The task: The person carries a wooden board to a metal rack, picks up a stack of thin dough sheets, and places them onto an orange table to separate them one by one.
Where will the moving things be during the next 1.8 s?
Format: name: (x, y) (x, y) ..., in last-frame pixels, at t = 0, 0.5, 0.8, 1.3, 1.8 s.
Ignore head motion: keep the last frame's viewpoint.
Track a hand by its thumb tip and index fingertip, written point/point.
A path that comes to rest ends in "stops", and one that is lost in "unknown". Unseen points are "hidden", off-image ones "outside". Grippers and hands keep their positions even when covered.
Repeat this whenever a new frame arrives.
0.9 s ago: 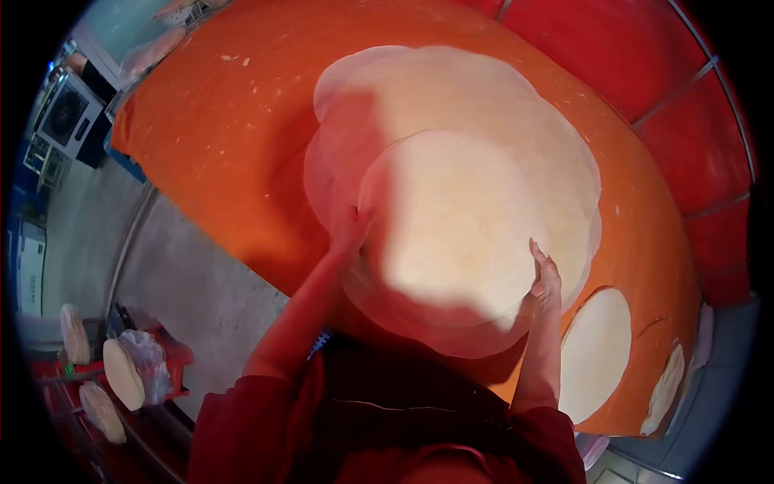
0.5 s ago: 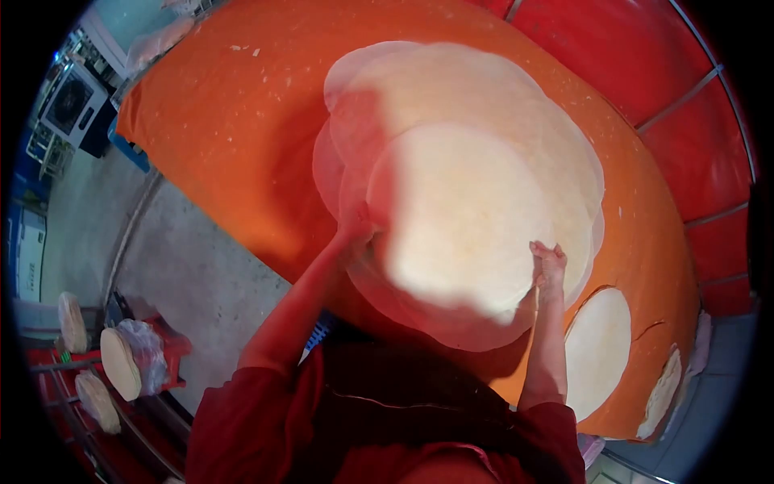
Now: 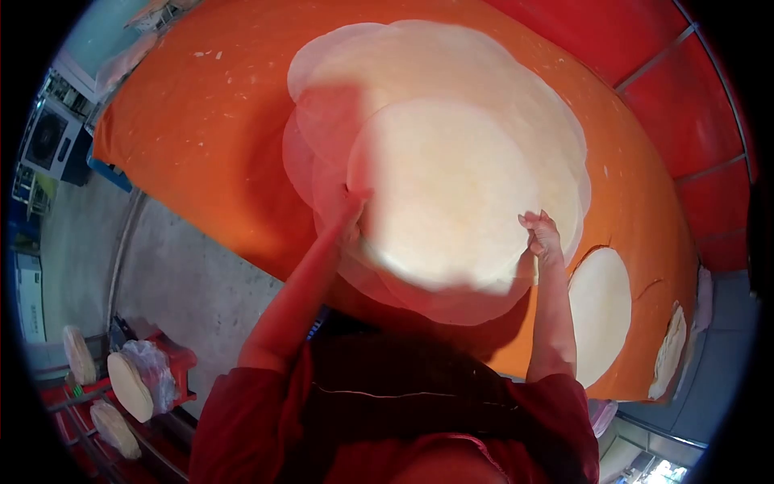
stack of thin round dough sheets: (444, 196) (405, 213) (412, 201) (408, 199) (418, 200)
left hand: (367, 195)/(368, 191) (316, 221)/(315, 194) (325, 184)/(323, 181) (303, 175)/(307, 162) (313, 173)/(319, 168)
right hand: (522, 219)/(533, 207) (503, 255)/(498, 247) (503, 226)/(495, 220) (505, 231)/(503, 224) (529, 168)/(512, 165)

